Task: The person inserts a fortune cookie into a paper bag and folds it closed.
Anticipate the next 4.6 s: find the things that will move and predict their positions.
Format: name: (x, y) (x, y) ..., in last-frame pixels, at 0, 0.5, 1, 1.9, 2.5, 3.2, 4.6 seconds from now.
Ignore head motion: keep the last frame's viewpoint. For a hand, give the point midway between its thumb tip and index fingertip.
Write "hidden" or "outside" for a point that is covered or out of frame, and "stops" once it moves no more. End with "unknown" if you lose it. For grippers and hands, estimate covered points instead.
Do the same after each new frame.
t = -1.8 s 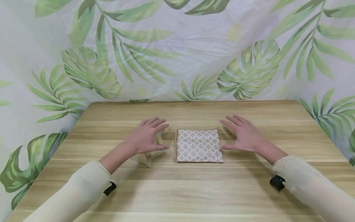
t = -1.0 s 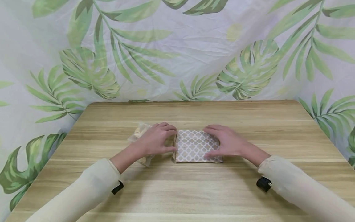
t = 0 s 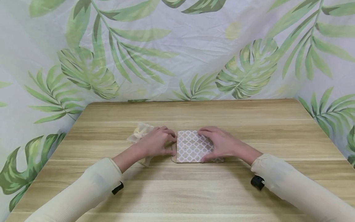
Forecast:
left hand: (170, 147) (170, 148) (170, 145) (172, 142) (173, 139) (174, 138) (171, 144)

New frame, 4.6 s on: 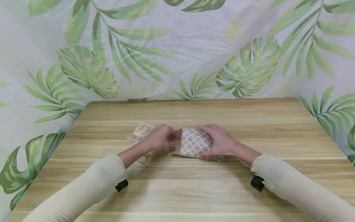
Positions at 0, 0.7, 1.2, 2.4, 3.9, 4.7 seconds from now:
left hand: (171, 144) (169, 143) (168, 143) (158, 136) (152, 139) (155, 137)

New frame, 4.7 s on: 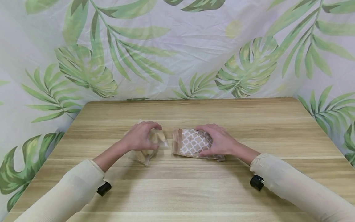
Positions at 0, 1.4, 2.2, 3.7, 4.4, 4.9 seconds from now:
wrapped fortune cookie: (159, 138) (164, 137) (170, 139) (173, 142) (175, 141) (178, 141)
left hand: (154, 137) (159, 137) (163, 139) (170, 143) (168, 141) (173, 142)

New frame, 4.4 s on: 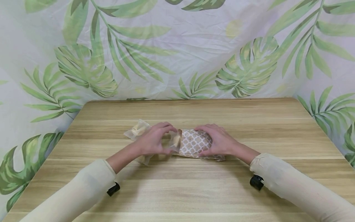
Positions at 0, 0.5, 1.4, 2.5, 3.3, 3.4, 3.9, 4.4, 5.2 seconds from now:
left hand: (168, 141) (173, 142) (170, 140) (162, 137) (141, 131) (140, 131) (134, 131) (130, 131) (130, 131)

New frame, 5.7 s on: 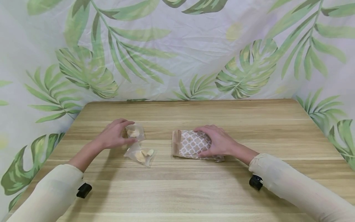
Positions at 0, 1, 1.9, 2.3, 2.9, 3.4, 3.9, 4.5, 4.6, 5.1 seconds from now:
wrapped fortune cookie: (134, 133) (134, 133) (150, 133) (156, 134) (164, 139) (167, 142) (170, 143) (174, 143) stops
left hand: (130, 131) (130, 132) (145, 133) (151, 134) (158, 138) (162, 142) (165, 143) (171, 143) stops

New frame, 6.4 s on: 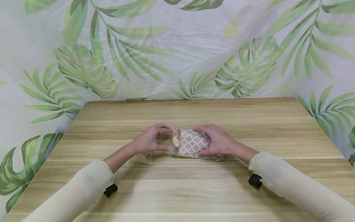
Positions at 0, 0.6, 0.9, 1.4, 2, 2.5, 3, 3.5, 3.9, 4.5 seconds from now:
wrapped fortune cookie: (144, 157) (144, 157) (144, 157) (144, 157) (144, 157) (144, 157) (141, 153) (144, 148) (144, 142) (145, 140)
left hand: (165, 140) (169, 141) (172, 141) (170, 140) (155, 142) (146, 146) (141, 152) (141, 144) (142, 138) (141, 138)

